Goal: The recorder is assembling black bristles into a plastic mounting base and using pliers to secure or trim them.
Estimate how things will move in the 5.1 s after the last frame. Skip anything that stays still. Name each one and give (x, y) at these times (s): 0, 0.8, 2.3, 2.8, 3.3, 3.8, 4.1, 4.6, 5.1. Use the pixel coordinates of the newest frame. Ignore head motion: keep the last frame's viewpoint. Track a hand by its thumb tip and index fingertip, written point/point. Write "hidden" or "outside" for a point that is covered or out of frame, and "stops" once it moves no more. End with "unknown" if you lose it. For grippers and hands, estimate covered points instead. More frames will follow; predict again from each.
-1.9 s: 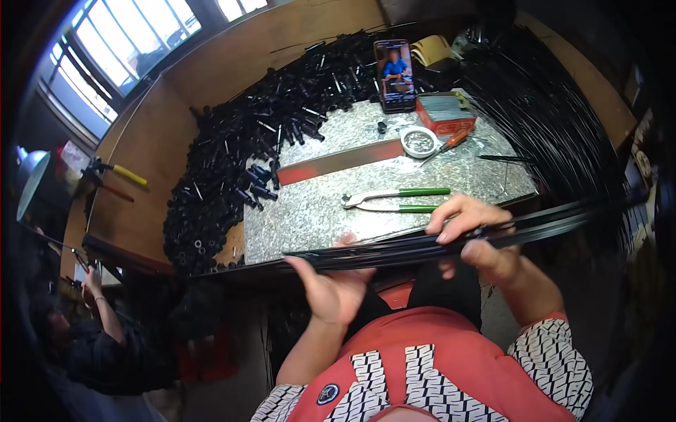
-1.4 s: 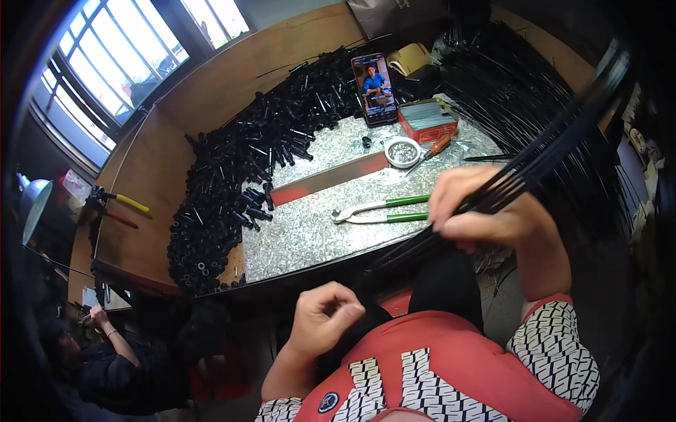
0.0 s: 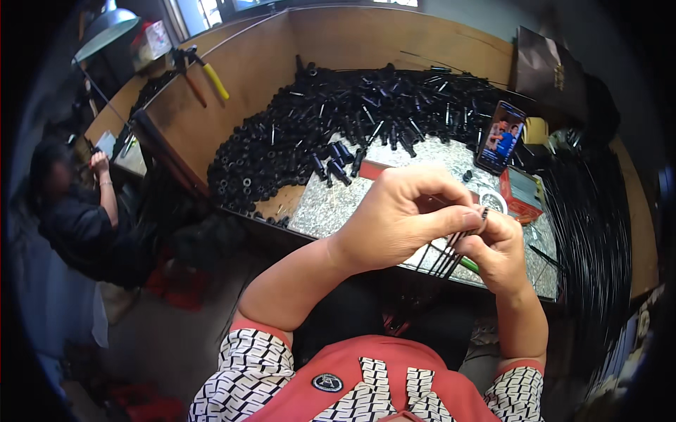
bundle of thin black ribs: (441, 260) (450, 236) hidden (427, 252) (425, 253) (421, 257) (423, 258) (425, 275) (419, 247)
round black plastic mounting base: hidden hidden (406, 177) (409, 179) (410, 181) (413, 187) (414, 189) (421, 215) (408, 176)
left hand: (469, 217)/(469, 209) (266, 201)/(263, 192) (396, 189)/(404, 162) (394, 188)/(406, 164) (405, 197)/(411, 171) (401, 196)/(411, 179) (403, 202)/(416, 183) (409, 221)/(436, 190) (416, 198)/(418, 163)
right hand: (448, 246)/(462, 247) (468, 204)/(468, 195) unknown

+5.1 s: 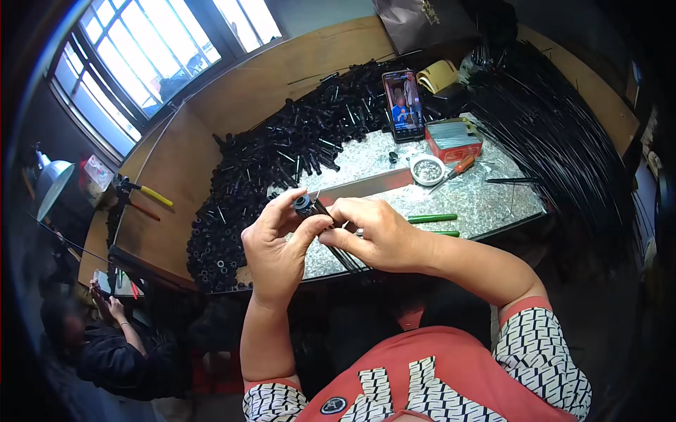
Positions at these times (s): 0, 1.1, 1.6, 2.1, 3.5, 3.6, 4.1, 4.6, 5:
bundle of thin black ribs: (344, 253) (354, 275) (350, 270) hidden hidden hidden hidden hidden hidden
round black plastic mounting base: (302, 204) (309, 258) (320, 262) (345, 264) (353, 284) (347, 279) (354, 281) (358, 284) (361, 284)
green-handled pliers: (423, 225) (406, 226) (402, 214) (420, 223) (419, 302) (416, 289) (422, 294) (423, 293) (417, 288)
left hand: (320, 216)/(304, 189) (325, 247)/(309, 235) (336, 252)/(333, 252) (384, 267)/(348, 249) (378, 299)/(377, 281) (375, 291)/(373, 276) (384, 306)/(379, 276) (387, 314)/(383, 281) (389, 314)/(383, 267)
right hand: (323, 238)/(337, 227) (407, 239)/(417, 223) (405, 234)/(422, 228) (437, 215)/(433, 199) (441, 330)/(434, 307) (439, 314)/(432, 281) (445, 317)/(443, 286) (456, 313)/(439, 288) (456, 295)/(423, 280)

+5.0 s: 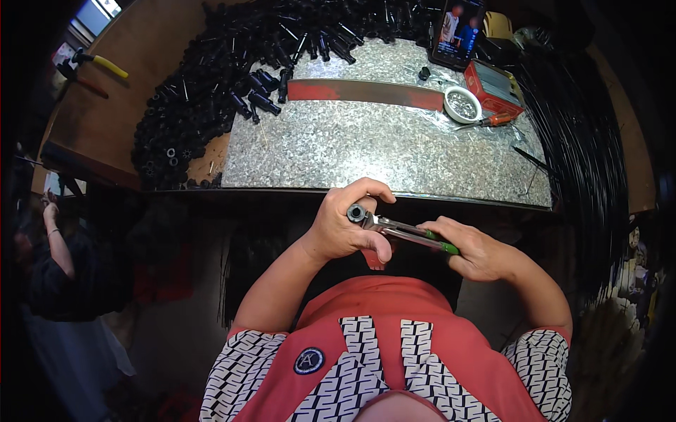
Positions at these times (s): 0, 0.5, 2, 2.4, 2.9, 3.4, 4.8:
round black plastic mounting base: (356, 213) (351, 211) (353, 227) (351, 229) (349, 226) (369, 230) (339, 225)
green-handled pliers: (417, 235) (413, 235) (436, 90) (427, 92) (443, 83) (469, 120) (362, 215)
left hand: (387, 266)/(386, 198) (385, 252)/(378, 192) (397, 266)/(375, 194) (395, 264)/(373, 193) (393, 257)/(370, 190) (414, 272)/(392, 176) (367, 252)/(366, 199)
right hand: (454, 258)/(423, 227) (426, 257)/(428, 238) (463, 105)/(463, 103) (453, 103)/(454, 102) (469, 103)/(467, 100) (438, 144)/(431, 149) (356, 231)/(361, 214)

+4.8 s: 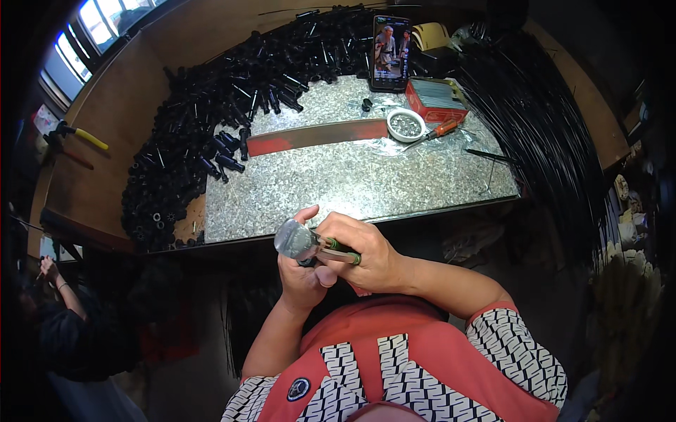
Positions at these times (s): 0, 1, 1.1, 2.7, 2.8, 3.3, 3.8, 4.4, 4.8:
round black plastic mounting base: (306, 261) (267, 257) (269, 256) (301, 263) (301, 264) (140, 272) hidden hidden hidden
green-handled pliers: (325, 249) (358, 245) (360, 249) (376, 266) (375, 265) (407, 201) (417, 177) stops
left hand: (331, 279)/(329, 234) (304, 278)/(281, 208) (305, 278)/(282, 210) (355, 285)/(315, 218) (353, 274)/(318, 219) (107, 295)/(121, 210) unknown
right hand: (321, 263)/(323, 248) (387, 258)/(361, 223) (394, 258)/(365, 226) (419, 264)/(379, 244) (418, 266)/(378, 244) (416, 230)/(406, 187) (503, 135)/(507, 112) (567, 126)/(573, 112) (561, 126)/(571, 125)

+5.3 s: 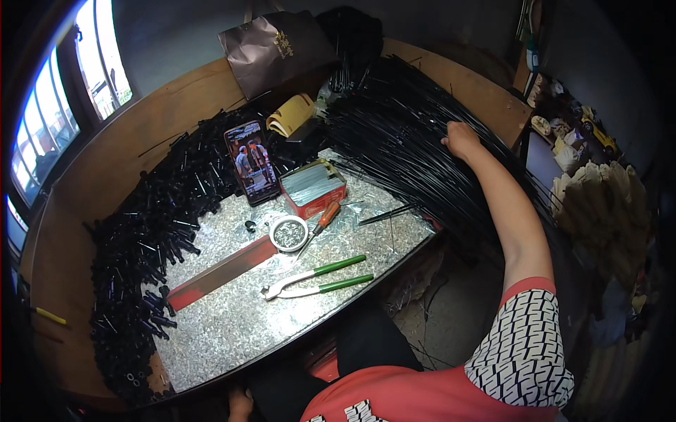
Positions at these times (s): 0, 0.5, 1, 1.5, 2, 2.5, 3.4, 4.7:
bundle of thin black ribs: (441, 129) (436, 101) (440, 70) (443, 62) (450, 82) (470, 72) (374, 69) (196, 216)
left hand: (248, 391)/(239, 383) (251, 394)/(239, 386) (252, 397)/(239, 390) (315, 355)/(319, 342) (464, 254)/(443, 230) (455, 245)/(444, 199) (299, 174)/(271, 168) (227, 234)/(135, 207)
right hand: (445, 141)/(453, 133) (444, 109)/(449, 111) (463, 77)/(461, 76) (453, 68)/(462, 66) (454, 87)/(462, 90) (488, 84)/(486, 67) (392, 92)/(410, 89) (222, 238)/(209, 206)

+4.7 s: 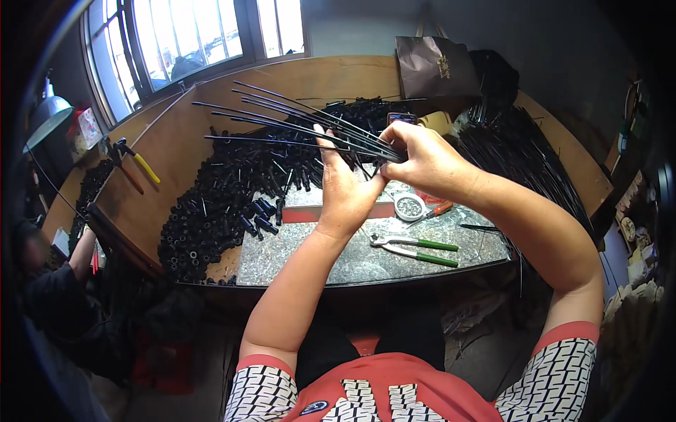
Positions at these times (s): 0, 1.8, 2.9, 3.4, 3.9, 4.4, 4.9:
bundle of thin black ribs: (375, 148) (307, 166) (342, 185) (341, 234) (347, 251) (354, 257) (352, 248)
left hand: (391, 169)/(325, 121) (308, 148)/(305, 148) (341, 157)/(341, 150) (347, 208)/(357, 194) (364, 308)/(371, 265) (363, 302)/(368, 257) (363, 299)/(363, 255)
right hand: (388, 169)/(387, 146) (435, 85)/(443, 93) (379, 254)/(375, 247) (368, 302)/(373, 312) (366, 314)/(363, 310) (408, 270)/(410, 258) (434, 257)/(433, 239)

